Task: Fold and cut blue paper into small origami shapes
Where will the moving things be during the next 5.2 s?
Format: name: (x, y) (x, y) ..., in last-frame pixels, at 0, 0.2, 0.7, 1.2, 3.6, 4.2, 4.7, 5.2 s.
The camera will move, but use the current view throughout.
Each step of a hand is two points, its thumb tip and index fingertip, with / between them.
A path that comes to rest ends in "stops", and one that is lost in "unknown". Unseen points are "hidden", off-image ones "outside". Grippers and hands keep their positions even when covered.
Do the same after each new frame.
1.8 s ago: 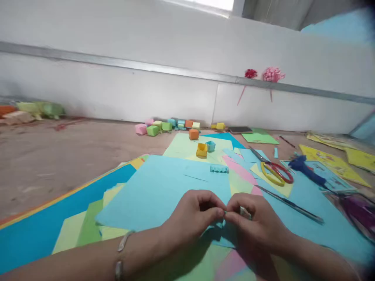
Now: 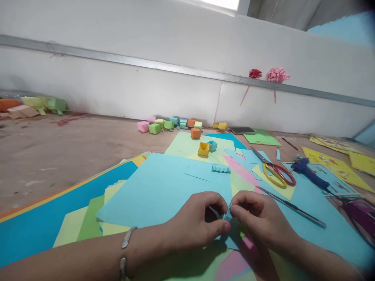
small folded blue paper strip: (227, 215) (228, 214) (228, 219) (225, 219) (216, 198) (210, 185) stops
dark blue hot glue gun: (309, 173) (309, 173) (309, 173) (309, 173) (306, 167) (304, 162) (299, 152) (248, 193)
light blue printed booklet: (328, 180) (328, 180) (328, 180) (328, 180) hidden hidden (263, 150) (263, 150)
left hand: (230, 227)/(225, 219) (233, 228)/(227, 219) (221, 226)/(228, 226) (221, 225)/(227, 226) (218, 204)/(219, 197) (210, 190)/(211, 182) (209, 187)/(210, 180) (206, 188)/(210, 180)
right hand: (231, 207)/(231, 213) (235, 207)/(235, 216) (237, 213)/(234, 228) (235, 218)/(231, 225) (311, 176)/(303, 175) unknown

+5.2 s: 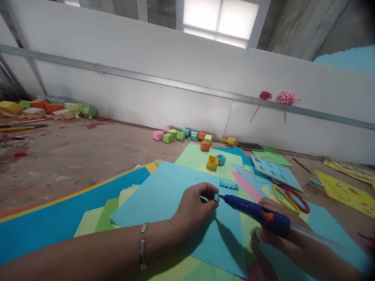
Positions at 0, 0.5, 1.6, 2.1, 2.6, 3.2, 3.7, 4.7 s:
small folded blue paper strip: (216, 198) (216, 201) (218, 203) (216, 202) (218, 201) (218, 201) (210, 197) (222, 193)
dark blue hot glue gun: (261, 214) (259, 221) (262, 226) (265, 216) (290, 166) (318, 200) stops
blue origami box: (221, 160) (221, 160) (221, 160) (221, 160) (221, 160) (221, 160) (222, 168) (224, 199)
left hand: (214, 204)/(218, 195) (212, 205)/(219, 198) (211, 207)/(221, 202) (213, 205)/(219, 199) (216, 204)/(220, 199) (215, 203)/(220, 199) (212, 202)/(213, 186) (218, 201)/(221, 197)
right hand: (257, 227)/(264, 232) (253, 234)/(271, 240) (258, 240)/(271, 245) (264, 226)/(274, 231) (287, 172)/(286, 168) (310, 195)/(305, 185) unknown

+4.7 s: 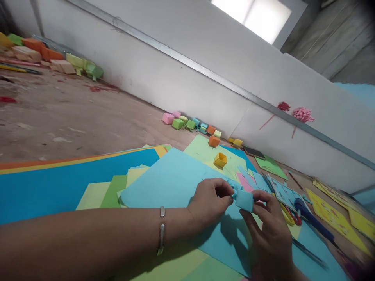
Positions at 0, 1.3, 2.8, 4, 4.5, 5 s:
dark blue hot glue gun: (309, 216) (309, 216) (309, 216) (309, 216) (318, 205) (327, 194)
blue origami box: (244, 201) (243, 200) (237, 212) (238, 213) (234, 227) (234, 227)
left hand: (229, 200)/(233, 197) (224, 208)/(237, 198) (212, 201)/(228, 191) (231, 218)/(230, 221) (242, 208)/(237, 207) (240, 188)/(238, 180)
right hand: (245, 210)/(240, 205) (243, 207)/(238, 201) (242, 220)/(240, 222) (330, 195)/(319, 191) unknown

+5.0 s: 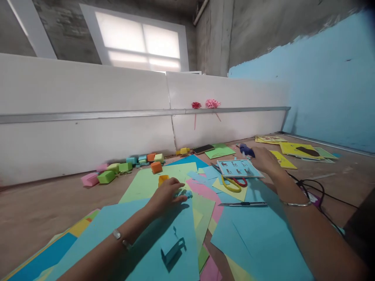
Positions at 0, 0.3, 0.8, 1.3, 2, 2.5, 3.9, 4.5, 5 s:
dark blue hot glue gun: (247, 151) (217, 160) (204, 175) (202, 176) (201, 180) (252, 158) (253, 172) stops
blue origami box: (172, 251) (172, 251) (172, 251) (172, 251) (172, 251) (172, 251) (167, 247) (177, 227) (180, 226)
pleated blue paper strip: (185, 194) (186, 196) (173, 184) (176, 185) (176, 186) (177, 183) (194, 198) (183, 229) (190, 221)
left hand: (186, 196)/(186, 188) (183, 195)/(183, 193) (177, 186)/(175, 185) (179, 187)/(177, 188) (178, 187)/(177, 188) (178, 184)/(177, 184) (160, 253)/(185, 234) (173, 239)/(188, 215) (176, 247)/(189, 224)
right hand: (247, 155)/(246, 152) (216, 168)/(215, 170) (202, 182)/(210, 190) (200, 185)/(213, 193) (200, 188)/(206, 194) (253, 164)/(252, 160) (191, 204)/(200, 202) (182, 234)/(182, 235) (189, 221)/(185, 227)

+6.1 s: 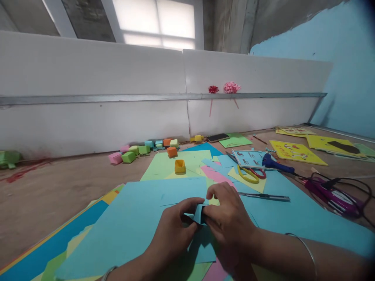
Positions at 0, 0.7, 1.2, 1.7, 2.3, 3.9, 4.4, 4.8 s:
dark blue hot glue gun: (275, 165) (275, 165) (275, 165) (275, 165) (275, 165) hidden (241, 156) (236, 164)
blue origami box: (200, 215) (201, 213) (200, 214) (200, 214) (196, 208) (189, 198) (183, 200) (183, 200)
pleated blue paper strip: hidden hidden hidden hidden (208, 215) (189, 191) (192, 195) (193, 195)
left hand: (191, 226)/(204, 203) (193, 225)/(200, 196) (192, 226)/(198, 196) (190, 225)/(197, 196) (195, 218)/(203, 200) (188, 197)/(189, 192) (189, 201)/(191, 193) (190, 202)/(192, 194)
right hand: (209, 212)/(210, 219) (205, 220)/(205, 220) (203, 218)/(205, 220) (203, 218)/(206, 220) (210, 216)/(199, 209) unknown

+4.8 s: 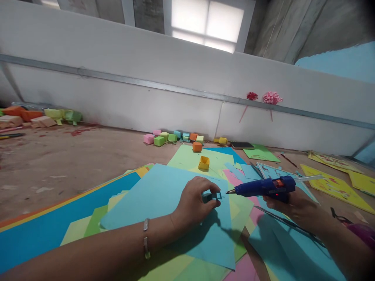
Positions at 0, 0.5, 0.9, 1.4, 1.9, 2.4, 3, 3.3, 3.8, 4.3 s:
dark blue hot glue gun: (271, 179) (262, 189) (263, 189) (261, 190) (320, 178) (312, 194) stops
blue origami box: (207, 197) (207, 198) (207, 197) (207, 198) (209, 199) (208, 195) (229, 195) (239, 204) hidden hidden
pleated blue paper strip: (219, 196) (219, 197) (219, 198) (219, 199) (220, 199) (218, 189) (235, 175) (237, 174) (226, 188) hidden
yellow origami box: (204, 164) (204, 164) (204, 164) (204, 164) (204, 164) (204, 164) (203, 163) (202, 162) (213, 183) (215, 190)
left hand: (214, 201)/(218, 195) (213, 202)/(218, 195) (214, 202)/(219, 195) (214, 203)/(219, 196) (216, 200)/(219, 197) (213, 193)/(208, 189) (205, 172)/(208, 159) (202, 168)/(204, 157) (215, 195)/(222, 182) (218, 198)/(222, 184)

